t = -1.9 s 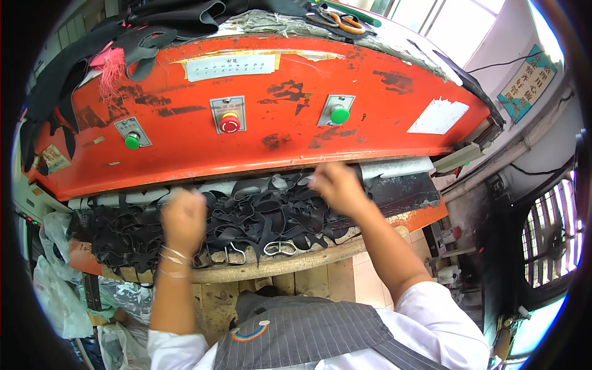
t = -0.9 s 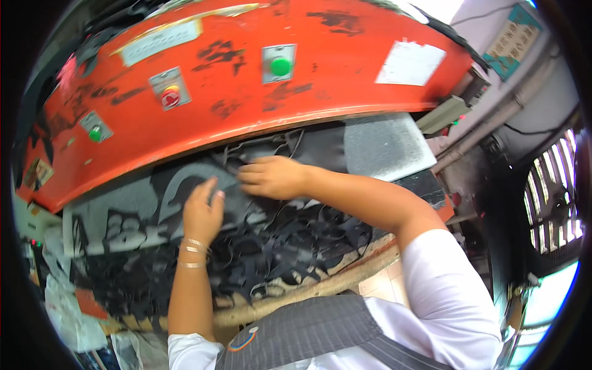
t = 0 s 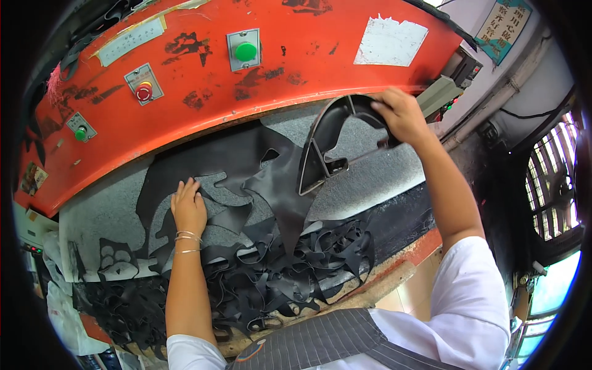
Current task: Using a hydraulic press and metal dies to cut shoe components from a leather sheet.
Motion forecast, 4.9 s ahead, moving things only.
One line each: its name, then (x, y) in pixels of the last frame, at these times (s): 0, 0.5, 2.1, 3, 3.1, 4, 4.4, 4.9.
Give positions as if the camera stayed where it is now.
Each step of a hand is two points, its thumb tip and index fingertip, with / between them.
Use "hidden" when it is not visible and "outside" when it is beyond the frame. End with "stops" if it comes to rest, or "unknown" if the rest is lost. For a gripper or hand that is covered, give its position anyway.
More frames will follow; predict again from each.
large arched metal cutting die: (344, 141) (380, 166) (281, 149) (286, 142) (286, 141) hidden hidden hidden
black leather sheet with cutouts: (227, 185) (237, 185) (243, 197) stops
sliding press table with cutting board and wooden handle: (259, 236) (259, 236) (259, 236) (259, 236) (259, 236) (259, 236) (259, 236) (245, 249)
left hand: (196, 193)/(194, 179) (292, 242)/(285, 231) (234, 189)/(228, 176) (229, 185)/(228, 176) (229, 185)/(228, 175) (64, 233)/(73, 232) (184, 326)/(181, 334) (240, 350)/(236, 350)
right hand: (375, 106)/(377, 101) (409, 168)/(412, 168) (314, 168)/(313, 142) (325, 165)/(322, 139) (325, 164)/(323, 138) (262, 139)/(280, 126) (298, 307)/(307, 288) (323, 332)/(320, 318)

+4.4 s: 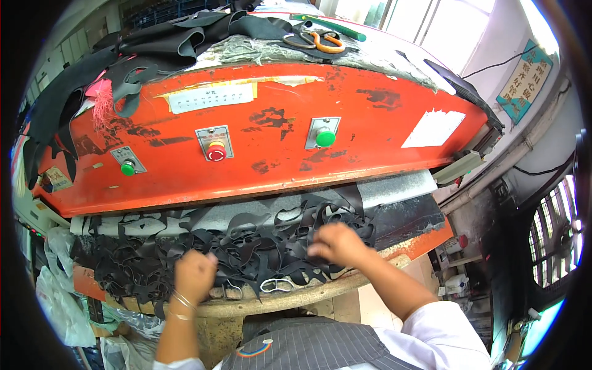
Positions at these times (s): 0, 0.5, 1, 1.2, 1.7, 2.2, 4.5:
large arched metal cutting die: hidden hidden (319, 152) (308, 150) (395, 140) (369, 215) (337, 252)
small curved metal cutting die: (277, 285) (277, 285) (277, 285) hidden hidden hidden (277, 300)
sliding press table with cutting board and wooden handle: (259, 236) (264, 227) (269, 229) stops
left hand: (212, 258)/(205, 268) (251, 299)/(247, 300) (257, 196)/(255, 186) (268, 158)/(269, 148) (274, 156)/(270, 146) (354, 189)/(372, 207) outside/(197, 367)
right hand: (313, 250)/(321, 239) (325, 296)/(325, 279) (322, 183)/(325, 174) (302, 167)/(307, 160) (397, 155)/(398, 153) (391, 233)/(384, 224) (290, 297)/(285, 283)

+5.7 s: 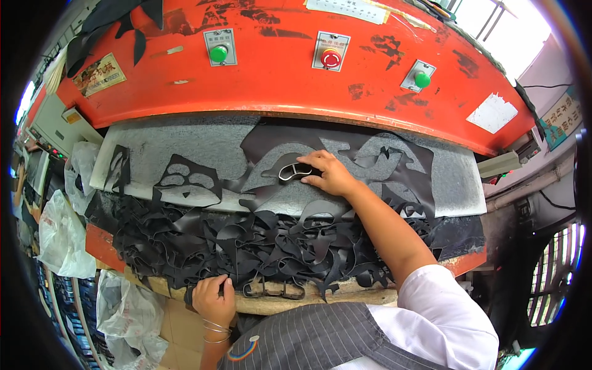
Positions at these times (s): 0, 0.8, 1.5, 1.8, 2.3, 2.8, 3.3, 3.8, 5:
small curved metal cutting die: (296, 171) (276, 202) (276, 202) (294, 176) (291, 156) (287, 161) hidden hidden (385, 180)
sliding press table with cutting board and wooden handle: (282, 215) (264, 253) (268, 227) (282, 219) (282, 219) (282, 219) (282, 219) (321, 215) (335, 212)
left hand: (226, 281)/(223, 278) (199, 130)/(190, 147) (254, 308)/(242, 301) (273, 255)/(266, 250) (273, 187)/(272, 172) (260, 166)/(256, 160) (232, 214)/(218, 225) (263, 302)/(257, 296) (270, 266)/(265, 247)
right hand: (305, 182)/(299, 159) (452, 136)/(477, 135) (308, 207)/(316, 188) (305, 183)/(311, 157) (298, 168)/(298, 148) (349, 135)/(372, 116) (416, 159)/(451, 141) (274, 223)/(276, 201) (380, 193)/(385, 172)

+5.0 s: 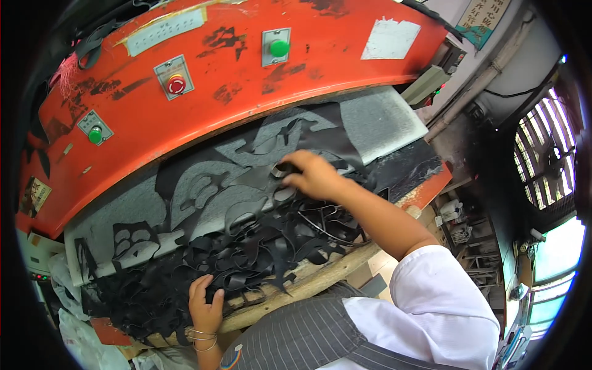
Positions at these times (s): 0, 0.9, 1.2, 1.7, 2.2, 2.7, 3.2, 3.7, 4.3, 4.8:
small curved metal cutting die: (284, 169) (316, 133) (319, 133) (316, 137) (315, 138) (315, 138) (314, 138) (348, 128) (342, 143) (346, 146)
black leather sheet with cutouts: (254, 166) (254, 166) (254, 166) (254, 166) (254, 166) (254, 166) (254, 166) (251, 166) (250, 181) (256, 182)
sliding press table with cutting board and wooden handle: (259, 217) (259, 217) (259, 217) (259, 217) (259, 217) (274, 206) (277, 210) stops
left hand: (221, 292)/(211, 278) (218, 283)/(213, 275) (215, 277)/(210, 270) (123, 209)/(127, 212) (164, 268)/(164, 282) (221, 312)/(218, 319) (299, 146)/(298, 144) (307, 124)/(298, 127) (307, 131)/(299, 124) (266, 171)/(259, 158)
right hand: (286, 183)/(283, 161) (318, 142)/(318, 127) (322, 145)/(320, 125) (319, 130)/(332, 102) (312, 215)/(319, 205) (321, 289)/(317, 277) (313, 149)/(322, 130) (348, 136)/(356, 122) (343, 160)/(350, 142) (345, 167)/(355, 147)

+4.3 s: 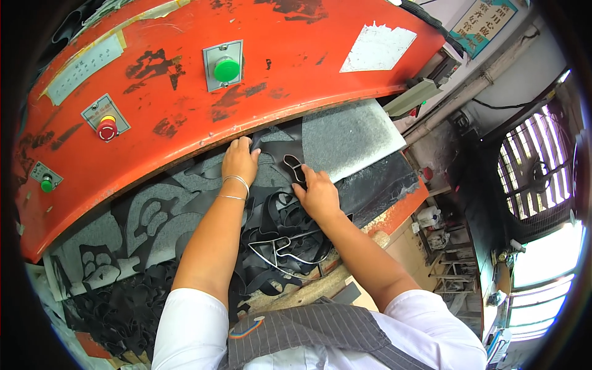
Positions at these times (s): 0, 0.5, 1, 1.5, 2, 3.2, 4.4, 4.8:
small curved metal cutting die: (295, 167) (299, 172) (299, 173) (298, 174) (297, 176) (289, 152) (288, 161) (285, 153)
sliding press table with cutting board and wooden handle: (245, 222) (245, 222) (245, 222) (228, 226) (237, 220) (233, 235) (236, 229) (234, 233)
left hand: (258, 151)/(249, 143) (207, 207)/(200, 190) (53, 261)/(62, 272) (261, 339)/(254, 330) (258, 328)/(250, 321) (207, 309)/(207, 310) (255, 329)/(248, 322) unknown
right hand: (296, 187)/(304, 165) (298, 194)/(311, 172) (250, 157)/(277, 133) (283, 325)/(281, 307) (302, 194)/(312, 182) (292, 168)/(294, 142) (281, 321)/(276, 309) (280, 160)/(294, 147)

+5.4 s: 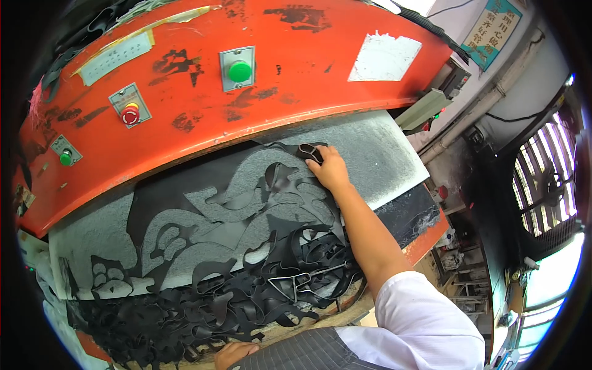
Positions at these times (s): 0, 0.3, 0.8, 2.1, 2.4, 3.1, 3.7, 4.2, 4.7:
small curved metal cutting die: (310, 153) (317, 155) hidden (324, 132) hidden hidden (264, 357) (273, 349) (283, 340)
left hand: (256, 346)/(255, 344) (205, 333)/(206, 326) (74, 235)/(81, 249) (298, 361)/(291, 364) (304, 356)/(295, 356) (308, 358)/(300, 356) outside outside outside
right hand: (308, 162)/(316, 148) (308, 162)/(321, 143) (265, 142)/(286, 132) (331, 144)/(341, 136) (338, 139)/(347, 133) (355, 178)/(356, 162) outside (285, 358)/(270, 350) (260, 328)/(255, 312)

